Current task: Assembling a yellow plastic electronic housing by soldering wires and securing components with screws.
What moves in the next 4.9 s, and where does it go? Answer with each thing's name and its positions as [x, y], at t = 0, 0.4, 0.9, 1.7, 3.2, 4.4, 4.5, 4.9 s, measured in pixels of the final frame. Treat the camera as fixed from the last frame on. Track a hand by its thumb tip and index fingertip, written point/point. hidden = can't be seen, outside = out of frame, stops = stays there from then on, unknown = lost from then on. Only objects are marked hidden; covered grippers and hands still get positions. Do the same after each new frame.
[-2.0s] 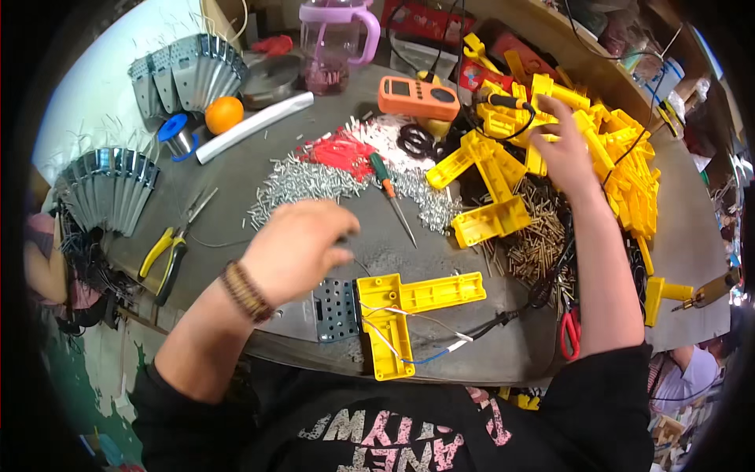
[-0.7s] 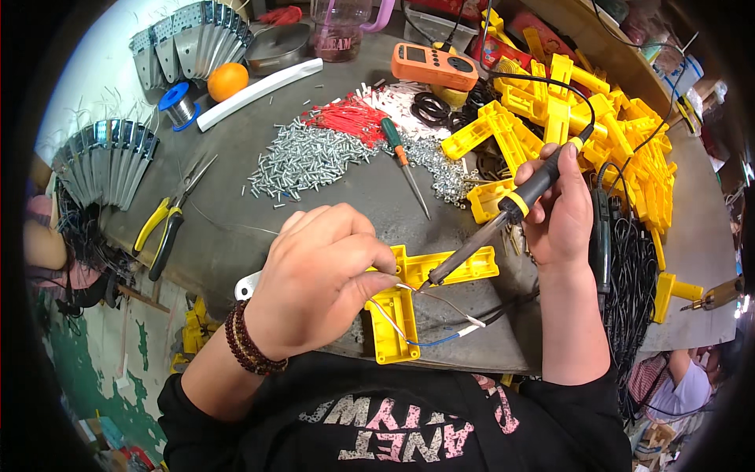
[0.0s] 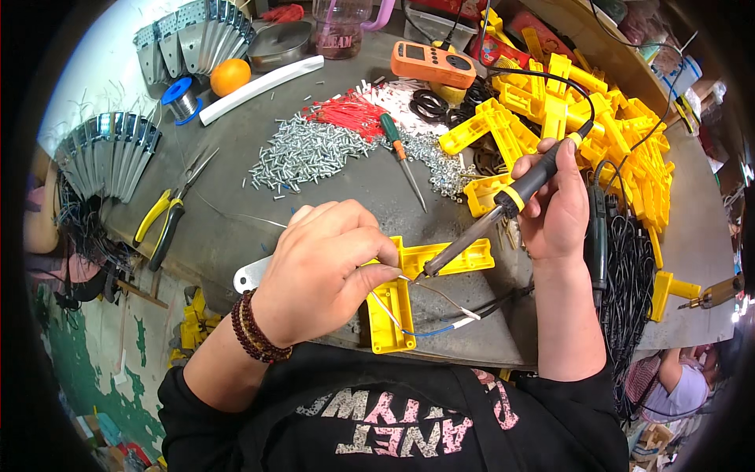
black and yellow soldering iron: [518, 194] [535, 187] [504, 220] [495, 226] hidden [510, 68] stops
yellow housing with metal heating plate: [389, 281] [389, 281] [389, 281] [389, 281] [389, 275] [391, 298] [390, 300] [395, 305]
thin solder wire: [254, 218] [249, 223] [227, 235] [230, 232] hidden [283, 222] stops
left hand: [384, 275]/[380, 265] [378, 276]/[377, 266] [363, 329]/[368, 322] [373, 329]/[372, 318] [369, 304]/[369, 295] [391, 297]/[392, 278] [387, 295]/[393, 275] [377, 285]/[381, 279]
right hand: [571, 144]/[545, 147] [590, 145]/[560, 142] [561, 153]/[528, 159] [560, 157]/[524, 161] [470, 292]/[471, 275] [450, 293]/[453, 286] [450, 292]/[450, 283] [444, 301]/[441, 286]

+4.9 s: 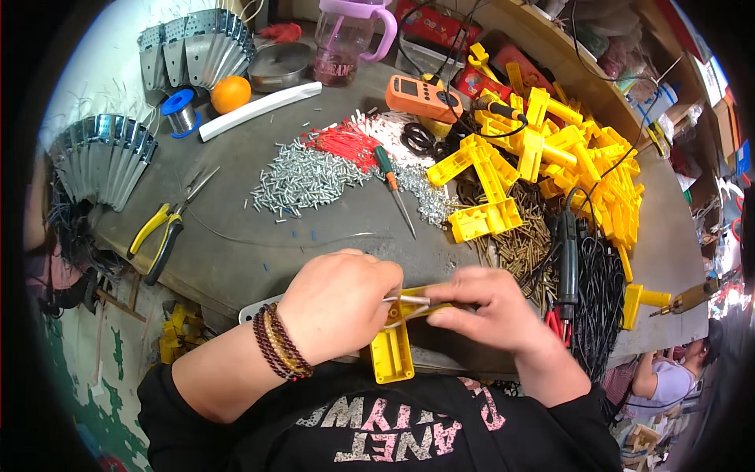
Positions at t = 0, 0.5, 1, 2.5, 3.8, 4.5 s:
yellow housing with metal heating plate: [392, 319] [388, 316] [392, 320] [404, 366] [372, 306] [358, 308]
green and orange screwdriver: [393, 183] [443, 163] [457, 226] hidden [369, 186] [369, 186]
black power cord: hidden [494, 299] hidden hidden [469, 288] [462, 299]
left hand: [375, 301]/[379, 295] [393, 294]/[394, 281] [385, 290]/[391, 279] [511, 309]/[493, 295] [391, 334]/[397, 326] [373, 317]/[379, 295]
right hand: [435, 314]/[431, 301] [439, 168]/[435, 169] [469, 213]/[447, 235] [406, 242]/[385, 269] [484, 293]/[488, 280] [477, 307]/[480, 290]

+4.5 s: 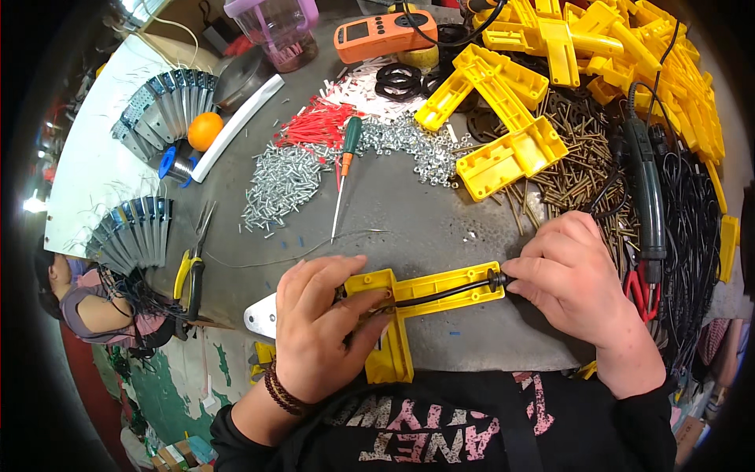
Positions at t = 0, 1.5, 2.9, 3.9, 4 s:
yellow housing with metal heating plate: [377, 304] [399, 297] [405, 285] [404, 295] [408, 294]
yellow plastic housing cover: [513, 150] [606, 278] [424, 293] [422, 306] [426, 305]
black power cord: [498, 280] [478, 295] hidden [524, 285] [534, 281]
left hand: [379, 322]/[376, 298] [386, 315]/[368, 282] [315, 292]/[295, 244] [448, 311]/[456, 245] [446, 310]/[458, 251]
right hand: [519, 289]/[517, 270] [516, 309]/[527, 224] [446, 310]/[435, 255] [478, 194]/[487, 182] [479, 193]/[488, 182]

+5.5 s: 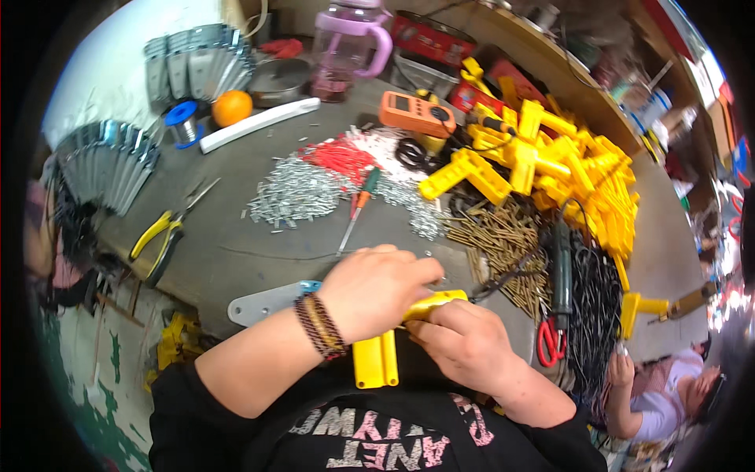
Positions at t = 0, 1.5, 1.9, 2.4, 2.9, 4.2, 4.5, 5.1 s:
yellow housing with metal heating plate: [370, 324] [355, 316] [352, 312] [352, 315] [352, 315] [352, 315] [371, 324] [367, 325]
yellow plastic housing cover: [380, 334] [374, 322] [370, 320] [372, 322] [372, 322] [372, 322] [377, 334] [376, 339]
dark electric screwdriver: [562, 269] [562, 269] [562, 269] [562, 269] [562, 269] [562, 269] [559, 267] [583, 291]
black power cord: [486, 289] [476, 291] hidden hidden hidden [464, 294] [471, 294] [470, 294]
left hand: [421, 290]/[430, 277] [356, 400]/[363, 383] [359, 393]/[362, 385] [283, 224]/[283, 215] [293, 223]/[298, 212] [334, 228]/[331, 215] [442, 292]/[430, 284] [426, 324]/[436, 287]
right hand: [420, 339]/[416, 327] [404, 391]/[398, 378] [372, 270]/[371, 259] [322, 225]/[332, 215] [344, 225]/[349, 212] [532, 297]/[542, 282] [554, 278]/[573, 259] [558, 316]/[560, 256]

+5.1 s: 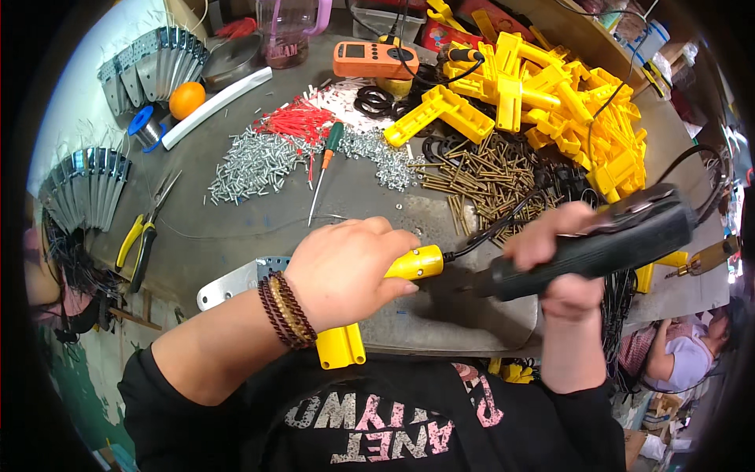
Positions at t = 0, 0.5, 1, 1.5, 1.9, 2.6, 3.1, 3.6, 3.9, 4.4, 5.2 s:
yellow housing with metal heating plate: [330, 297] [340, 289] [340, 286] [337, 285] [353, 257] [359, 248] [358, 239] [361, 296] [358, 296] [364, 300] [351, 301]
yellow plastic housing cover: [344, 313] [356, 307] [356, 305] [355, 304] [376, 277] [386, 271] [385, 285] [383, 302] [380, 302] [384, 308] [374, 307]
dark electric screwdriver: [590, 250] [561, 216] [560, 182] [519, 157] [451, 430] [417, 468] [319, 377] [385, 160] [383, 129] [547, 201] [524, 248]
black power cord: [460, 251] hidden hidden hidden hidden hidden hidden hidden hidden [479, 271] hidden
left hand: [406, 291]/[415, 246] [418, 286]/[412, 255] [414, 288]/[417, 245] [414, 283]/[408, 246] [421, 242]/[409, 227] [424, 236]/[409, 231] [425, 232]/[420, 236] [369, 283]/[354, 266] [372, 283]/[358, 264] [366, 252]/[363, 238] [313, 269]/[313, 265]
right hand: [559, 282]/[559, 202] [493, 257]/[494, 176] [530, 224]/[497, 128] [502, 225]/[477, 161] outside/[452, 369] outside/[436, 437] [374, 456]/[373, 390] [372, 292]/[358, 177] [379, 244]/[359, 166] [597, 239]/[538, 166] [580, 231]/[558, 204]

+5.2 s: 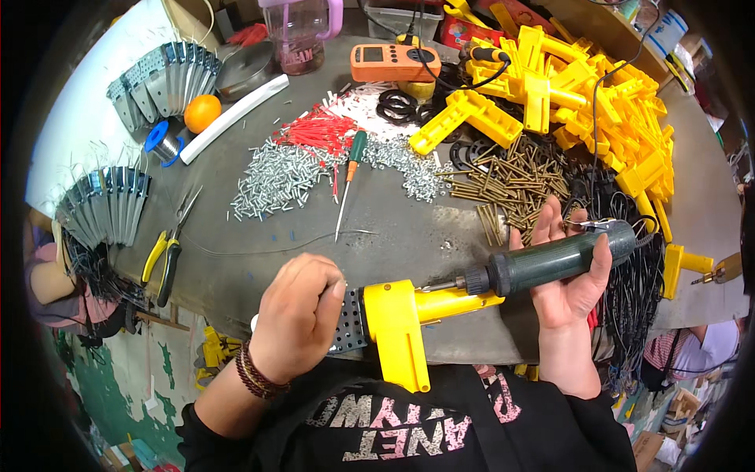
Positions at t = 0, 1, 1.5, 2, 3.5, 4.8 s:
dark electric screwdriver: [552, 261] [548, 258] [543, 261] [542, 266] [544, 266] [574, 301]
left hand: [340, 286]/[339, 282] [357, 331]/[362, 271] [371, 343]/[381, 290] [345, 213]/[341, 207] [350, 308]/[347, 296] [396, 184]/[392, 184]
right hand: [609, 242]/[586, 213] [606, 236]/[583, 213] [602, 245]/[580, 219] [609, 257]/[581, 217] [610, 259]/[583, 227] [631, 304]/[618, 264]

